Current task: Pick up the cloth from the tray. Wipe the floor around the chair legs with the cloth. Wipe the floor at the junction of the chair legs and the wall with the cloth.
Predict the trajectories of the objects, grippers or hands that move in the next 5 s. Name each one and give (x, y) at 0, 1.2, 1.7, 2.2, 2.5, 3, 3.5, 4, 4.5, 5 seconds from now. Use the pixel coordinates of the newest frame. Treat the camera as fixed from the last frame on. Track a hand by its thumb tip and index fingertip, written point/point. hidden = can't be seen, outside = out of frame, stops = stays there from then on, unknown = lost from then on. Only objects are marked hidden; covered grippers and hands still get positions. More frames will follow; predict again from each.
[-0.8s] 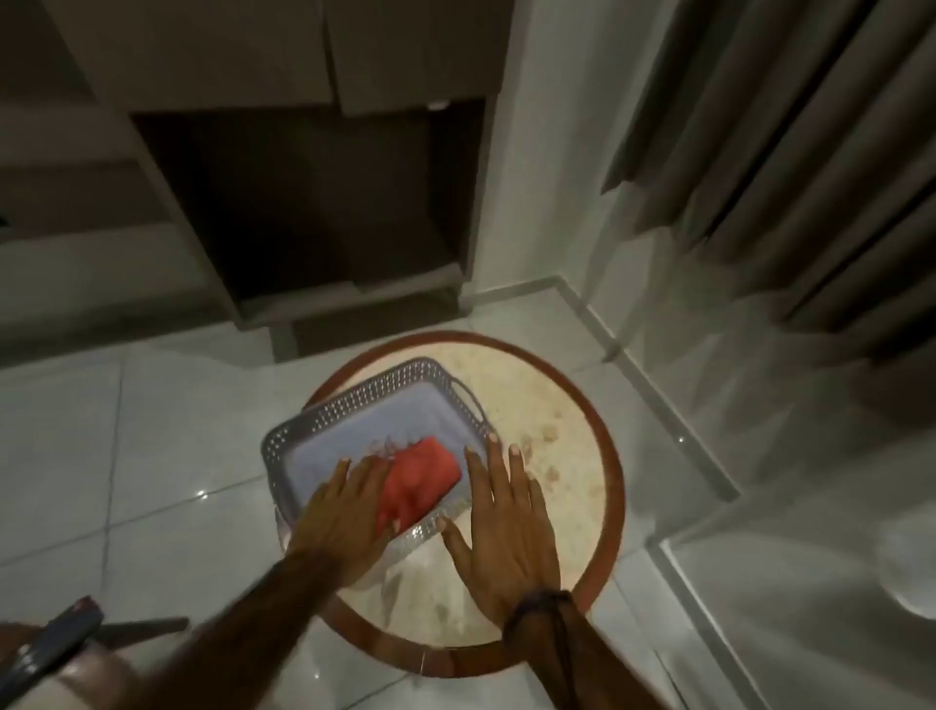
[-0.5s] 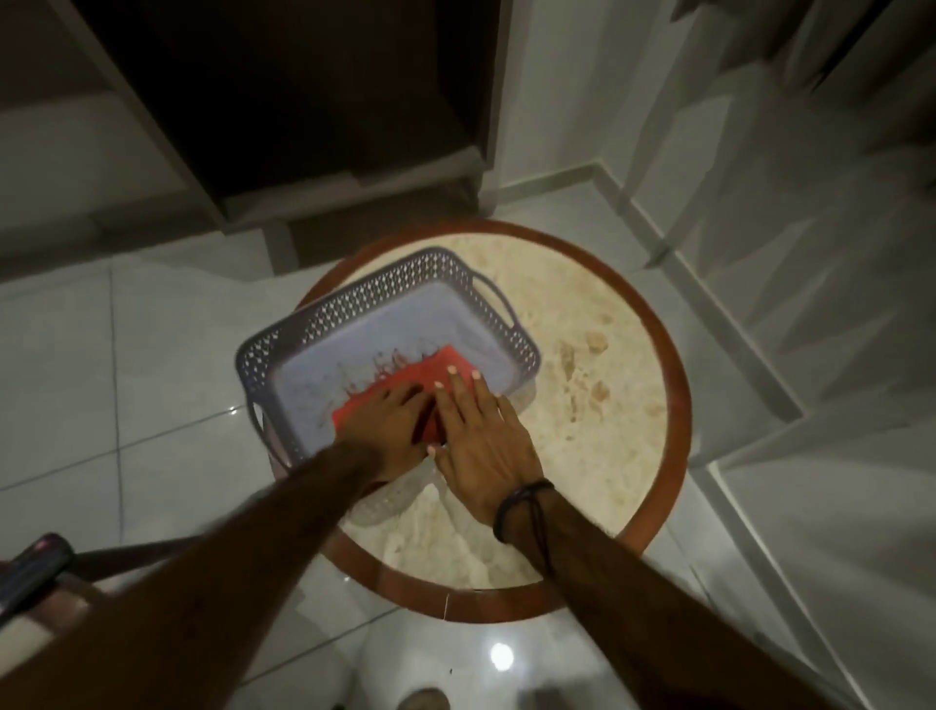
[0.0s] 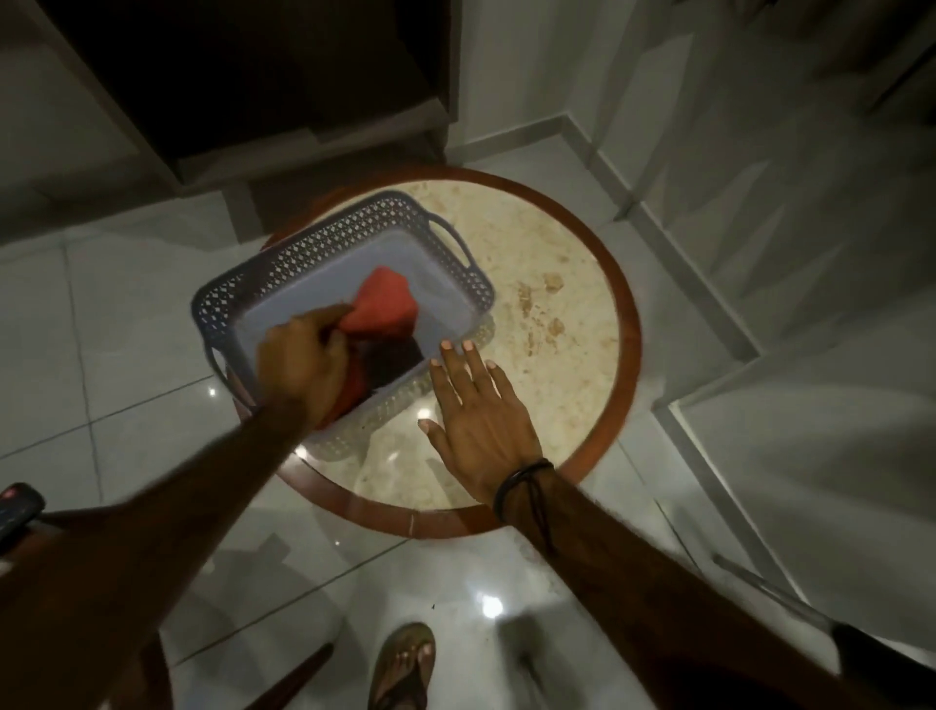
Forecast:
red cloth: (371, 315) outside outside (530, 682) (539, 691) (551, 707) (523, 687) outside (693, 624) (799, 627)
left hand: (333, 328)/(348, 306) outside outside (540, 677)/(535, 702) (531, 689)/(538, 688) (539, 708)/(548, 707) (506, 696)/(506, 691) outside (676, 631)/(681, 593) (790, 618)/(794, 597)
right hand: (423, 414)/(438, 353) outside outside outside outside outside outside (755, 709)/(747, 673) (804, 687)/(789, 654) (819, 689)/(793, 658)

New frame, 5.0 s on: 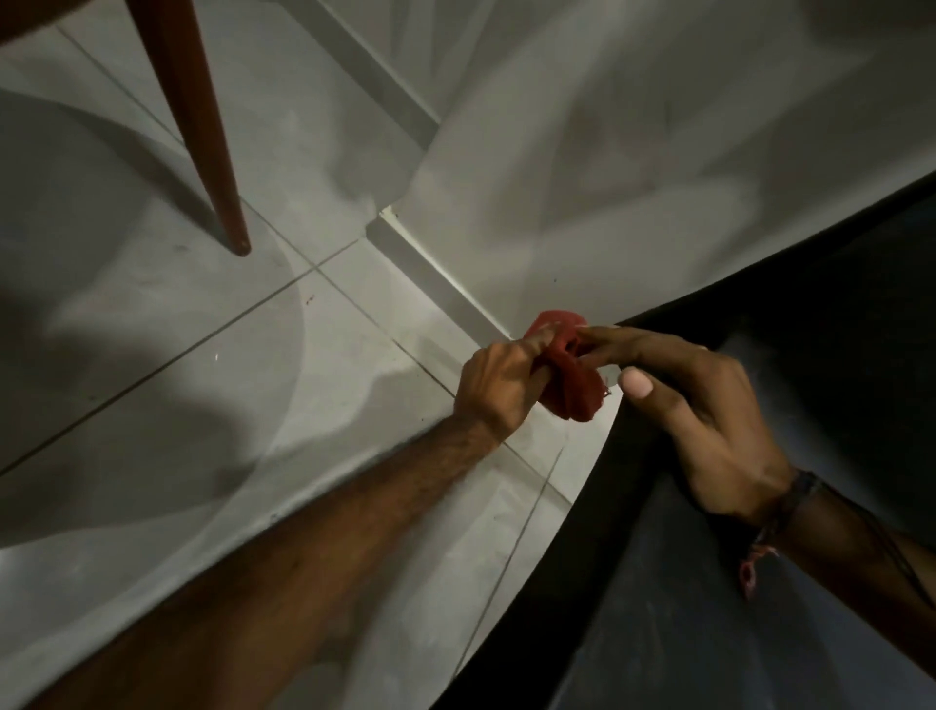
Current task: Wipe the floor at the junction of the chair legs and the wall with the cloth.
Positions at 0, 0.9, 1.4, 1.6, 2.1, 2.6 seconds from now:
red cloth: (567, 366) (508, 396) (494, 397) (555, 377) (484, 394) (506, 383)
left hand: (556, 355)/(554, 331) (504, 356)/(522, 399) (496, 371)/(501, 381) (546, 369)/(561, 324) (491, 356)/(492, 396) (498, 367)/(519, 352)

